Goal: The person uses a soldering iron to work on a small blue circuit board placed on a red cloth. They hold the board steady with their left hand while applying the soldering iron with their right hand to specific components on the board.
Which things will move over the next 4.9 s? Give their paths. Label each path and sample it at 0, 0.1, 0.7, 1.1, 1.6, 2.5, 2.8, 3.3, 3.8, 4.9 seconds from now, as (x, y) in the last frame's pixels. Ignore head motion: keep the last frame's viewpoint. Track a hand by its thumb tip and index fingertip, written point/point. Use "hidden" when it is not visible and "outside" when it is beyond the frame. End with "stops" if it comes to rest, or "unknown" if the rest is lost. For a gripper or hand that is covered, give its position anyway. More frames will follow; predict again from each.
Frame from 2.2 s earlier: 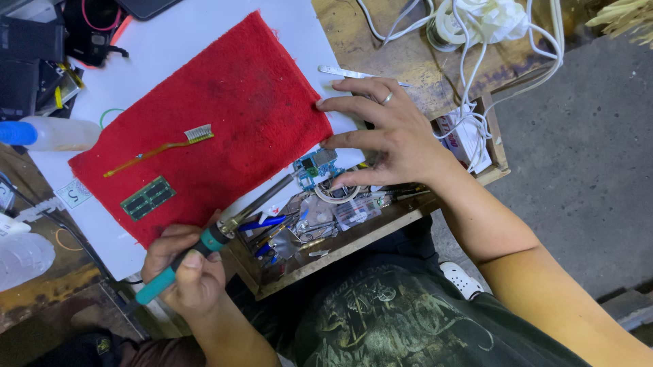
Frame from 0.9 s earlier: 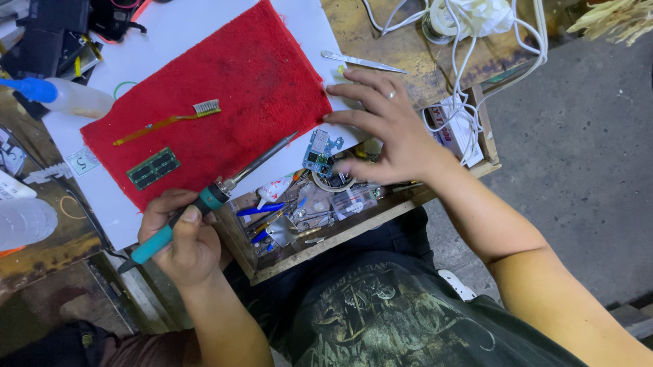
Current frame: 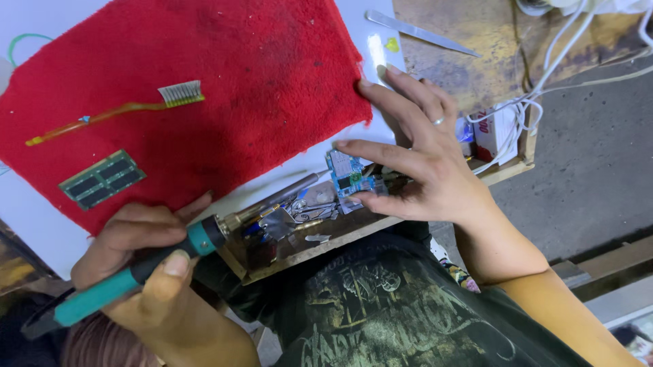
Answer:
teal-handled soldering iron: (206, 236) (212, 236) (222, 237) (219, 241) (216, 250) (218, 252) (218, 251) (217, 252) (219, 250) (215, 244)
small blue circuit board: (349, 173) (353, 174) (358, 162) stops
left hand: (180, 250)/(176, 233) (184, 252)/(179, 233) (201, 249)/(187, 231) (198, 251)/(189, 234) (195, 267)/(188, 244) (198, 267)/(188, 246) (195, 267)/(189, 244) (196, 267)/(186, 245) (200, 260)/(189, 241) (200, 249)/(187, 235)
right hand: (357, 202)/(346, 147) (360, 200)/(350, 145) (361, 190)/(355, 139) (362, 189)/(353, 137) (359, 192)/(351, 142) stops

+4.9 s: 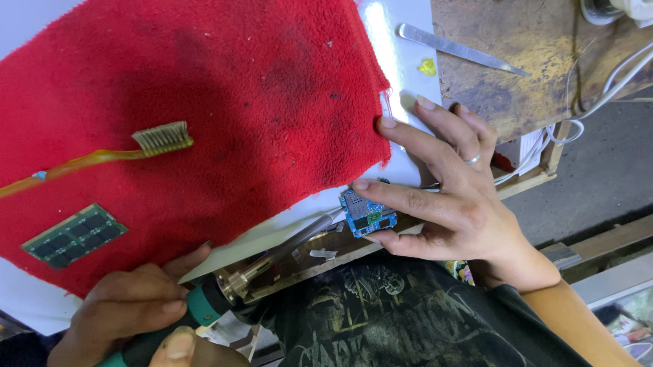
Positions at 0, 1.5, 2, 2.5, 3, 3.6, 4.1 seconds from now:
teal-handled soldering iron: (207, 302) (198, 282) (193, 260) (211, 251) (221, 245) (223, 251) (223, 253)
small blue circuit board: (367, 212) (370, 199) (389, 208) stops
small yellow lump of flux: (426, 67) (426, 67) (426, 67) (477, 54) (462, 81) (395, 146) hidden
left hand: (190, 308)/(174, 296) (165, 304)/(159, 282) (150, 284)/(150, 265) (175, 262)/(162, 262) (189, 248)/(180, 250) (198, 252)/(188, 254) (196, 253)/(186, 255)
right hand: (371, 247)/(364, 188) (378, 231)/(365, 171) (452, 222)/(500, 164) (494, 119)/(519, 97) (473, 137)/(472, 116) (417, 190)/(405, 187) (397, 206)/(390, 205)

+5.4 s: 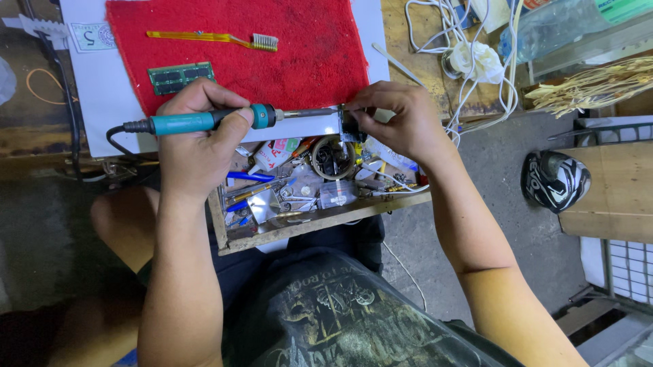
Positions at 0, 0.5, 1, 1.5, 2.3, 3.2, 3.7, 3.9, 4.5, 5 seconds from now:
small yellow lump of flux: hidden hidden (341, 115) (347, 108) (345, 107) (343, 109) (342, 112) (342, 114) (393, 95) hidden
right hand: (358, 116)/(352, 106) (354, 117)/(351, 100) (351, 125)/(346, 111) (352, 116)/(351, 101) (353, 114)/(348, 103) (351, 115)/(345, 105) (352, 119)/(346, 108) (353, 119)/(350, 109) (403, 94)/(408, 92) (369, 148)/(381, 94)

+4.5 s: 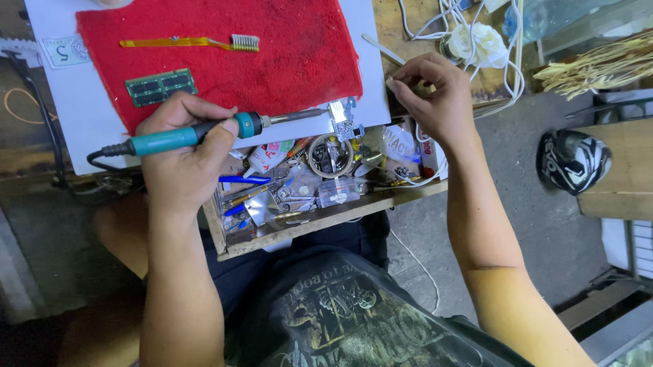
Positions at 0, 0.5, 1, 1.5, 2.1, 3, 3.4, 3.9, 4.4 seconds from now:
left hand: (232, 121)/(225, 119) (229, 119)/(220, 112) (227, 125)/(218, 123) (233, 126)/(217, 127) stops
right hand: (397, 83)/(402, 80) (362, 144)/(373, 86) (357, 141)/(354, 98) (353, 138)/(353, 103) stops

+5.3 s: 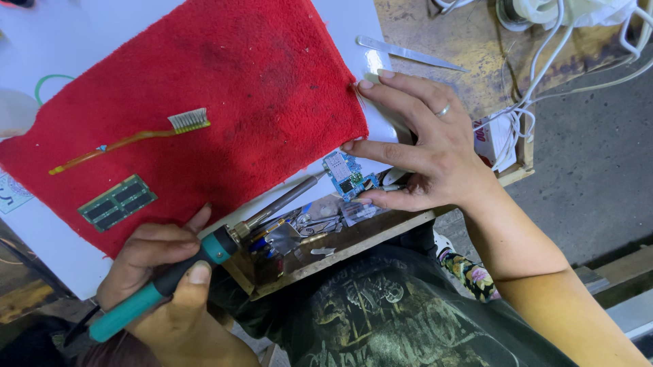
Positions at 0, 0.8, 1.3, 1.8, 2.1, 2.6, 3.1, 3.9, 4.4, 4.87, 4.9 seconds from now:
teal-handled soldering iron: (219, 245) (223, 243) (225, 238) (239, 248) (243, 233) (232, 225) (227, 216) (229, 221) (227, 221) (236, 230) (237, 230)
small blue circuit board: (347, 174) (349, 172) (361, 166) (361, 166) (361, 166) (368, 159) (362, 154) (359, 154) stops
left hand: (200, 260)/(185, 247) (209, 257)/(194, 248) (213, 258)/(198, 241) (228, 253)/(217, 253) (229, 236)/(217, 233) (212, 233)/(199, 229) (211, 225)/(198, 222) (210, 229)/(198, 225) (205, 227)/(194, 222) (216, 238)/(204, 231) (216, 239)/(204, 231)
right hand: (359, 193)/(352, 149) (362, 192)/(355, 147) (366, 191)/(351, 144) (373, 195)/(368, 142) (379, 205)/(374, 153) (390, 203)/(392, 149) (383, 197)/(384, 140) (376, 194)/(376, 138) (375, 192)/(371, 137) stops

